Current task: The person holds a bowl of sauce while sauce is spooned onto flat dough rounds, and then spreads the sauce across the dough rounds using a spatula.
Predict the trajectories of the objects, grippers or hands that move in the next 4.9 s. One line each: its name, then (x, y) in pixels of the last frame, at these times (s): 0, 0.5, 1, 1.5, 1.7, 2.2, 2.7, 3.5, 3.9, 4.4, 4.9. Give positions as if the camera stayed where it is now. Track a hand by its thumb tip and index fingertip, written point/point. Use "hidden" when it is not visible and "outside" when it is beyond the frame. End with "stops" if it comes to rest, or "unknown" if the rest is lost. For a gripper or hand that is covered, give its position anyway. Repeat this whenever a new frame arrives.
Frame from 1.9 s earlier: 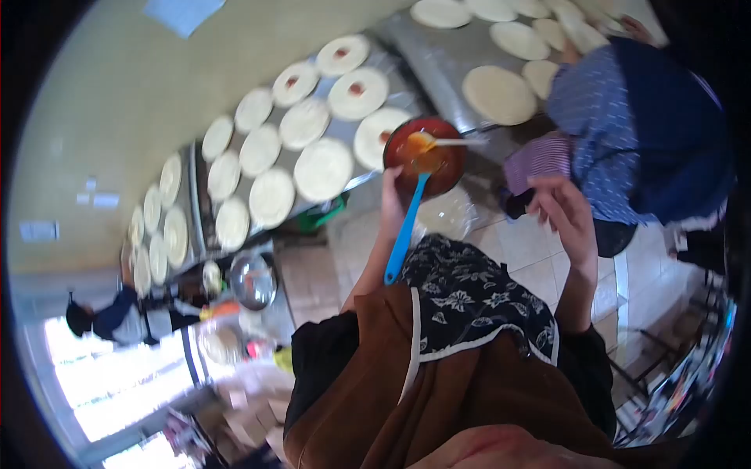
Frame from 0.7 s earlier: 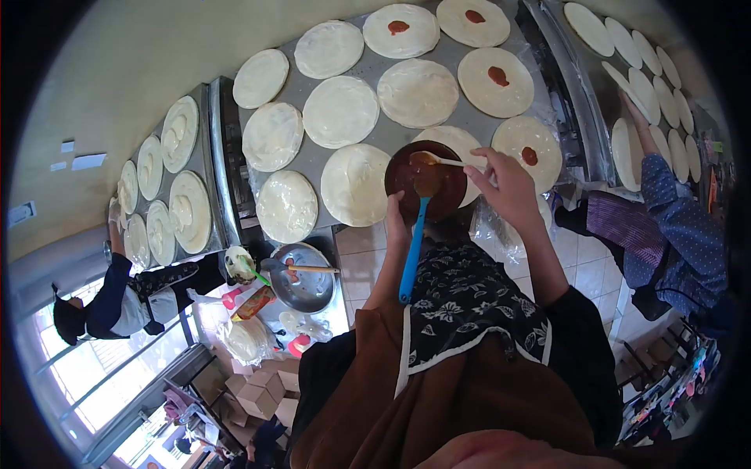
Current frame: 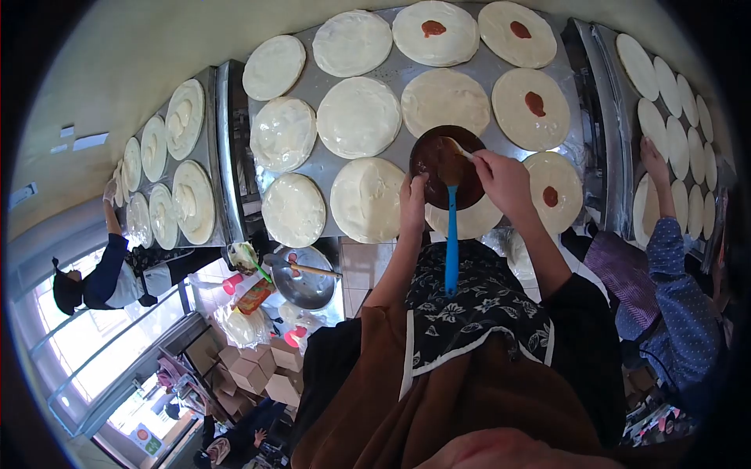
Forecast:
dark red sauce bowl: (451, 168) (428, 149) (386, 163) (410, 160) (420, 166) (423, 178) (447, 188) (445, 189) (435, 184) (402, 193) (379, 219)
blue spatula: (452, 223) (434, 208) (398, 218) (418, 218) (425, 224) (448, 227) (459, 248) (454, 248) (441, 246) (413, 249) (391, 266)
small white spoon: (462, 152) (429, 138) (454, 107) (444, 151) (444, 155) (437, 171) (465, 223) (467, 187) (465, 186) (465, 204) (486, 205)
left hand: (421, 174)/(425, 170) (396, 152)/(403, 149) (353, 170)/(365, 168) (377, 165)/(387, 162) (387, 168)/(394, 161) (391, 176)/(399, 171) (419, 199)/(435, 187) (422, 204)/(427, 189) (408, 198)/(418, 185) (378, 209)/(390, 197) (358, 239)/(366, 225)
right hand: (478, 161)/(479, 161) (451, 143)/(444, 144) (467, 119)/(470, 114) (457, 168)/(462, 165) (452, 167)/(456, 164) (451, 183)/(455, 181) (471, 238)/(469, 239) (476, 200)/(479, 199) (476, 202)/(469, 204) (485, 223)/(478, 224) (495, 225)/(500, 224)

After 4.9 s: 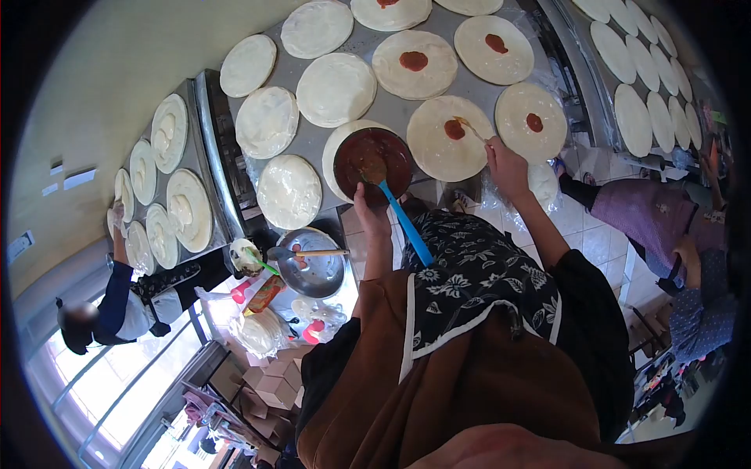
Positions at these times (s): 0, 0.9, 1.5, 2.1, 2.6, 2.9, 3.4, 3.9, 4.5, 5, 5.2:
dark red sauce bowl: (374, 166) (408, 144) (379, 154) (371, 168) (373, 172) (376, 172) (386, 161) (379, 166) (366, 182) (367, 195) (358, 197)
blue spatula: (397, 211) (429, 196) (406, 199) (407, 209) (410, 218) (396, 218) (373, 223) (372, 227) (372, 240) (356, 252) (341, 251)
small white spoon: (474, 131) (437, 133) (465, 137) (455, 145) (406, 186) (404, 190) (389, 194) (416, 157) (397, 169) (390, 193) (384, 192)
left hand: (358, 188)/(364, 177) (389, 164)/(392, 155) (363, 175)/(369, 166) (359, 192)/(362, 182) (365, 198)/(377, 182) (374, 197)/(393, 187) (379, 201)/(389, 186) (370, 194)/(373, 179) (366, 208)/(352, 196) (357, 219)/(349, 205) (346, 218)/(339, 205)
right hand: (488, 148)/(492, 147) (448, 140)/(450, 139) (478, 148)/(476, 150) (477, 154)/(470, 161) (421, 194)/(421, 199) (413, 197)/(409, 206) (399, 202)/(395, 210) (439, 165)/(441, 159) (413, 176)/(417, 169) (404, 181)/(406, 177) (396, 178)/(396, 174)

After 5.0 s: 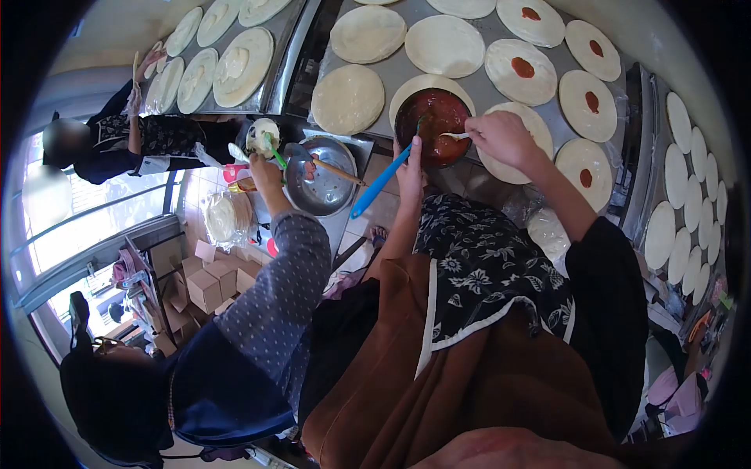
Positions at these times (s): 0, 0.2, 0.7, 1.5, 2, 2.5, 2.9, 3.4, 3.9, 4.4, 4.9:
dark red sauce bowl: (434, 128) (426, 125) (409, 92) (402, 91) (401, 81) (404, 65) (415, 58) (413, 45) (416, 36) (423, 19) (409, 28)
blue spatula: (391, 170) (378, 161) (362, 124) (364, 125) (363, 116) (365, 96) (379, 90) (382, 76) (383, 69) (385, 45) (370, 56)
small white spoon: (458, 136) (449, 135) (437, 100) (463, 41) (464, 36) (453, 35) (437, 45) (441, 46) (445, 46) (459, 3) outside
left hand: (415, 139)/(410, 128) (407, 132)/(401, 123) (386, 98)/(391, 98) (379, 101)/(384, 105) (380, 90)/(384, 93) (385, 71)/(388, 76) (398, 63)/(391, 68) (401, 48)/(389, 50) (401, 40)/(393, 44) (406, 22)/(408, 29) (391, 30)/(394, 40)
right hand: (477, 134)/(479, 132) (468, 130)/(468, 128) (459, 97)/(458, 102) (471, 43)/(473, 43) (475, 39)/(478, 42) (472, 40)/(468, 45) (448, 49)/(451, 50) (450, 51)/(454, 52) (459, 53)/(456, 57) (474, 12)/(469, 14) outside

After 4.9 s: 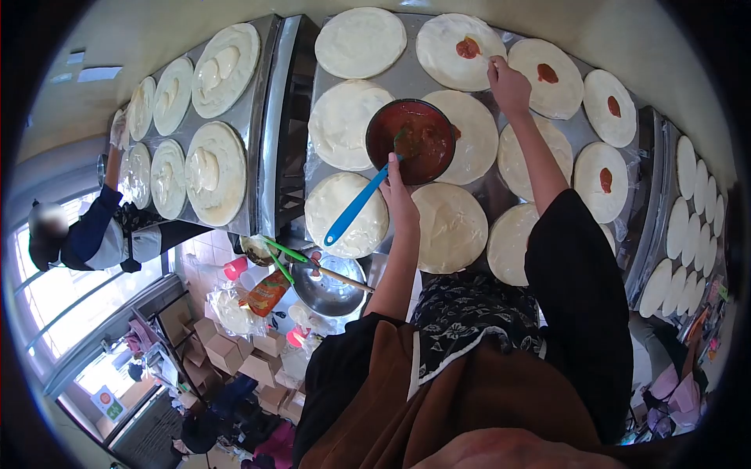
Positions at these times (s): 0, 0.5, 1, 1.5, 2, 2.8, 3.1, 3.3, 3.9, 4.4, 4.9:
dark red sauce bowl: (411, 142) (410, 144) (407, 174) (390, 198) (355, 224) (380, 242) (378, 261) (371, 263) (320, 260) (298, 256) (308, 237)
blue spatula: (367, 192) (367, 193) (371, 222) (345, 248) (321, 271) (348, 284) (354, 307) (347, 312) (309, 304) (289, 298) (299, 284)
small white spoon: (482, 55) (481, 71) (443, 186) (429, 212) (462, 233) (426, 251) (414, 264) (412, 262) (361, 236) (347, 215) (338, 244)
left hand: (390, 157)/(391, 155) (390, 161)/(385, 156) (390, 191)/(376, 173) (367, 218)/(369, 204) (336, 246)/(337, 234) (364, 262)/(353, 244) (366, 281)/(349, 262) (357, 285)/(347, 267) (309, 283)/(314, 273) (287, 277)/(293, 271) (297, 255)/(287, 246)
right hand: (490, 65)/(493, 62) (503, 92)/(494, 95) (460, 192)/(460, 187) (456, 218)/(449, 216) (477, 238)/(477, 231) (446, 256)/(445, 249) (428, 267)/(428, 258) (429, 263)/(427, 258) (379, 236)/(376, 235) (360, 220)/(360, 214) (348, 244)/(350, 236)

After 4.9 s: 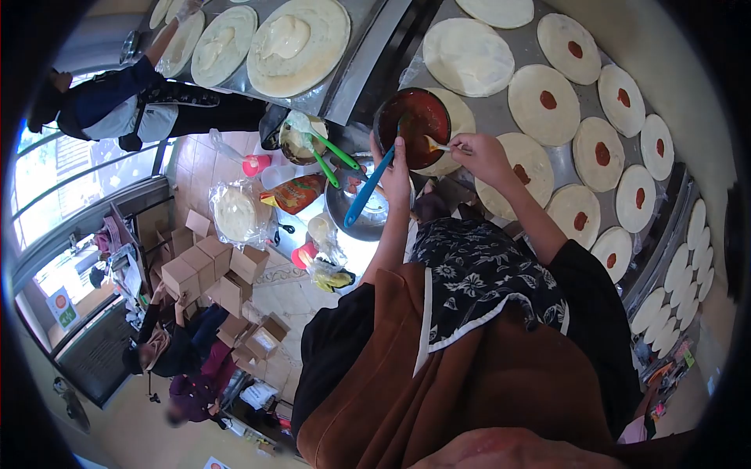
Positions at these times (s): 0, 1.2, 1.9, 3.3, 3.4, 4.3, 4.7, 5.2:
dark red sauce bowl: (412, 128) (415, 76) (426, 57) (445, 33) (441, 37) (445, 59) (431, 73) (393, 124)
blue spatula: (377, 176) (371, 113) (380, 95) (395, 65) (389, 72) (397, 95) (382, 109) (347, 165)
small white spoon: (441, 147) (491, 54) (453, 86) outside outside (482, 69) (468, 76) (504, 40)
left hand: (397, 140)/(374, 133) (394, 87)/(395, 93) (413, 64)/(391, 57) (422, 40)/(421, 51) (419, 45)/(416, 56) (427, 66)/(414, 60) (411, 80)/(402, 74) (370, 139)/(371, 138)
right hand: (455, 149)/(455, 144) (502, 64)/(502, 61) (468, 89)/(465, 91) (518, 3)/(519, 1) (519, 2)/outside (497, 80)/(499, 78) (488, 87)/(481, 86) (516, 52)/(513, 59)

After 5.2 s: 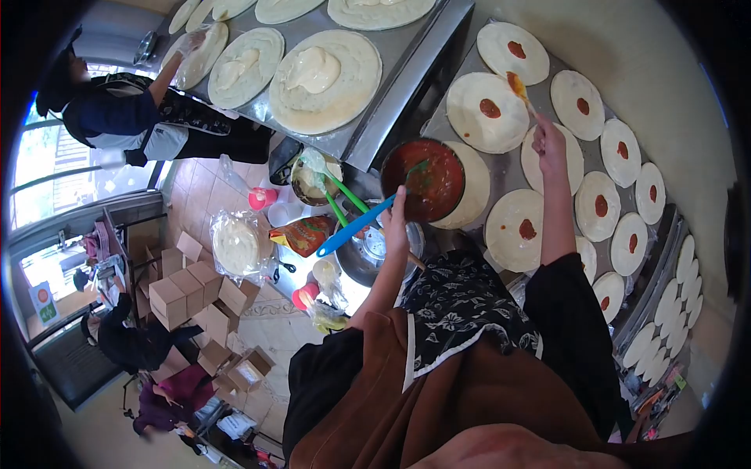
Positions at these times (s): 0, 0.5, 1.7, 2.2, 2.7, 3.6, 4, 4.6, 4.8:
dark red sauce bowl: (422, 179) (433, 269) (293, 319) (278, 273) (291, 253) stops
blue spatula: (371, 215) (395, 301) (289, 343) (257, 305) (278, 284) (292, 295) (305, 310) (455, 219) (444, 231)
small white spoon: (527, 102) (541, 56) (301, 295) (285, 252) (300, 237) (296, 244) stops
left hand: (398, 191)/(395, 189) (413, 280)/(414, 271) (297, 327)/(298, 314) (273, 281)/(285, 270) (282, 259)/(292, 257) (270, 284)/(269, 282) (276, 325)/(262, 323) (307, 330)/(288, 323) (329, 332)/(306, 326)
right hand: (539, 115)/(535, 122) (540, 68)/(545, 64) (285, 363)/(277, 359) (263, 309)/(259, 304) (283, 291)/(284, 287) (302, 305)/(297, 302) (328, 327)/(325, 328) (470, 250)/(472, 238) (466, 253)/(466, 243)

